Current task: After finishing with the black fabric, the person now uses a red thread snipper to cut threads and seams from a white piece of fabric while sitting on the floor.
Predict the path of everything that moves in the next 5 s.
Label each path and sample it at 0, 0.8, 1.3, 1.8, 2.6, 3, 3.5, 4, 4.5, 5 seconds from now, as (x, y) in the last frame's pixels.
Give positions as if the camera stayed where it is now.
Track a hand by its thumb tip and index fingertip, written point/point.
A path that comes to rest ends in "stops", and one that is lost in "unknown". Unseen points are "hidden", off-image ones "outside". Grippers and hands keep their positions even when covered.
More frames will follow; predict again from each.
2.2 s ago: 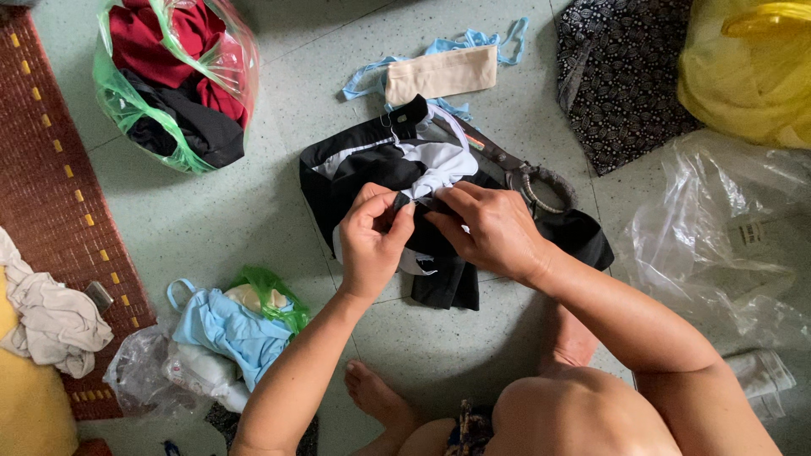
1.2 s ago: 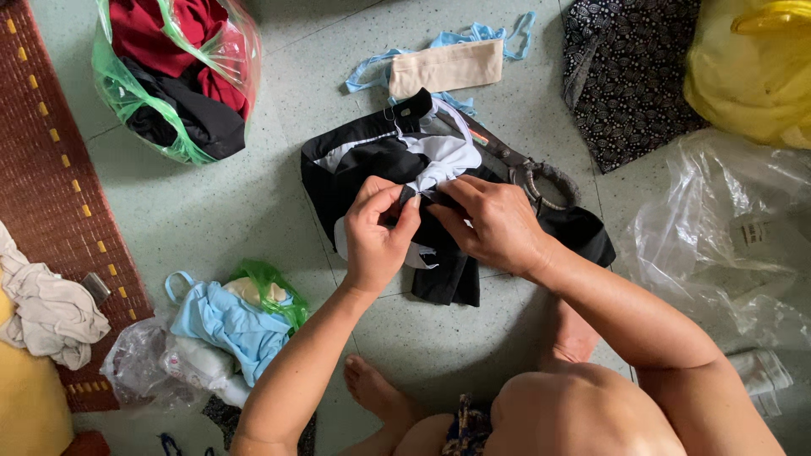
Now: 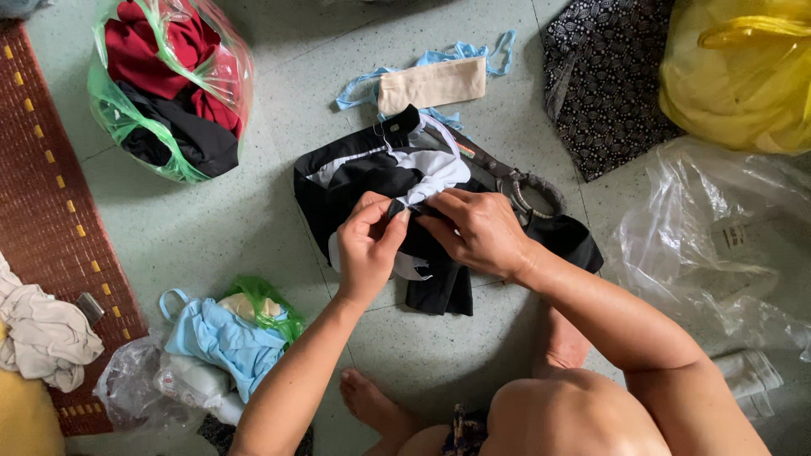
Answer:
red thread snipper: hidden hidden hidden hidden hidden (420, 211) (419, 209) (461, 206) (442, 187) (467, 198)
right hand: (422, 219)/(428, 207) (424, 218)/(424, 203) (423, 221)/(427, 205) (421, 222)/(422, 208) (421, 218)/(422, 205) (425, 220)/(425, 214) (421, 222)/(422, 210) (422, 217)/(422, 179) (406, 194)/(411, 193) (438, 202)/(444, 170)

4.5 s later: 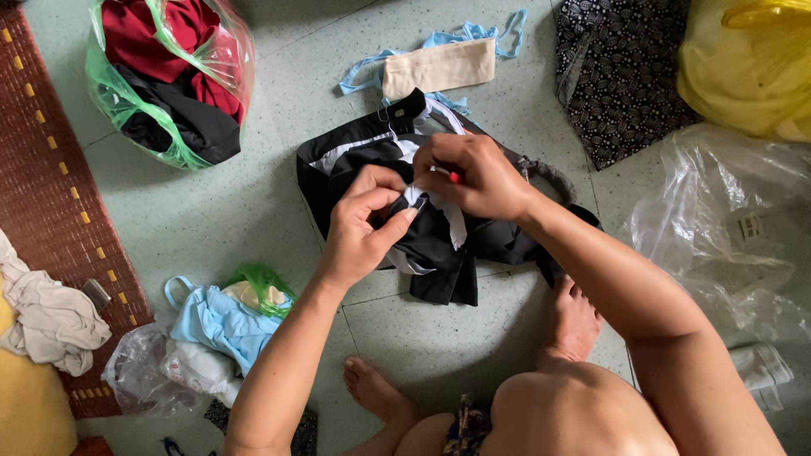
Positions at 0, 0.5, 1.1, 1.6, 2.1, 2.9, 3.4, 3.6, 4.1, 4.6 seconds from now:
red thread snipper: (450, 175) (476, 187) (420, 196) (419, 198) (419, 201) (420, 203) (424, 200) (424, 199) hidden hidden
left hand: (414, 208)/(408, 213) (404, 194)/(402, 195) (409, 197)/(408, 198) (411, 197)/(410, 200) (409, 199)/(410, 202) (413, 204)/(412, 203) (410, 201)/(410, 203) (410, 202)/(410, 205) stops
right hand: (413, 183)/(418, 181) (445, 190)/(452, 157) (427, 212)/(426, 194) (428, 214)/(430, 195) stops

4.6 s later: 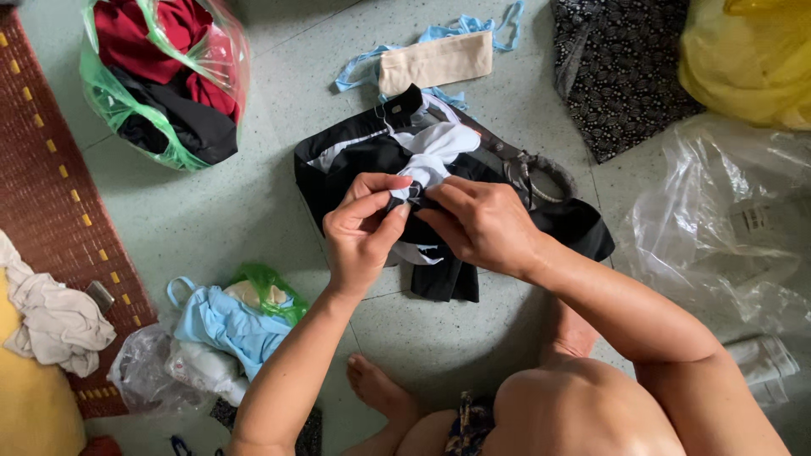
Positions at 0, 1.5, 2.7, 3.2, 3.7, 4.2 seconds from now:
red thread snipper: hidden hidden hidden hidden (435, 204) (452, 191)
left hand: (410, 205)/(410, 204) (414, 205)/(413, 207) (411, 211)/(410, 219) (412, 204)/(410, 213) (403, 204)/(402, 210) (394, 196)/(394, 214)

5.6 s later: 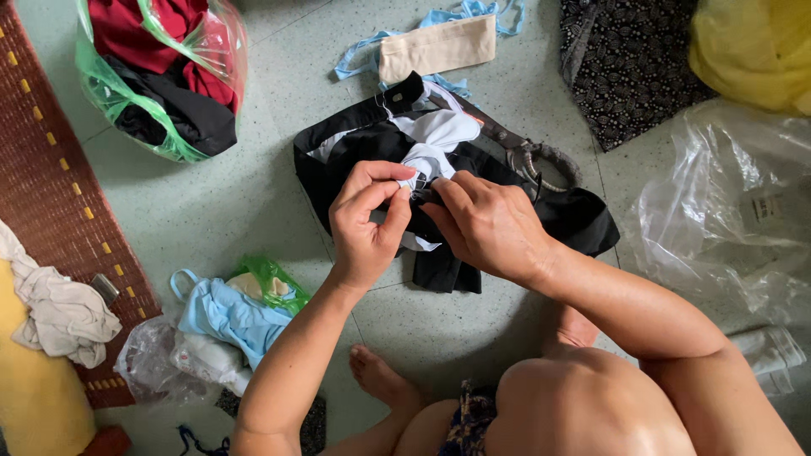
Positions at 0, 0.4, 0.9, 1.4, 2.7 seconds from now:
black trousers with white lining: (422, 175) (427, 174) (425, 174) (425, 175) (427, 191)
red thread snipper: hidden hidden (426, 195) hidden (453, 147)
left hand: (405, 185)/(405, 202) (412, 190)/(410, 211) (408, 185)/(410, 205) (412, 196)/(407, 210) (413, 200)/(410, 210)
right hand: (433, 209)/(436, 189) (434, 210)/(437, 193) (434, 206)/(432, 189) (433, 205)/(435, 192) (417, 173)/(431, 165)

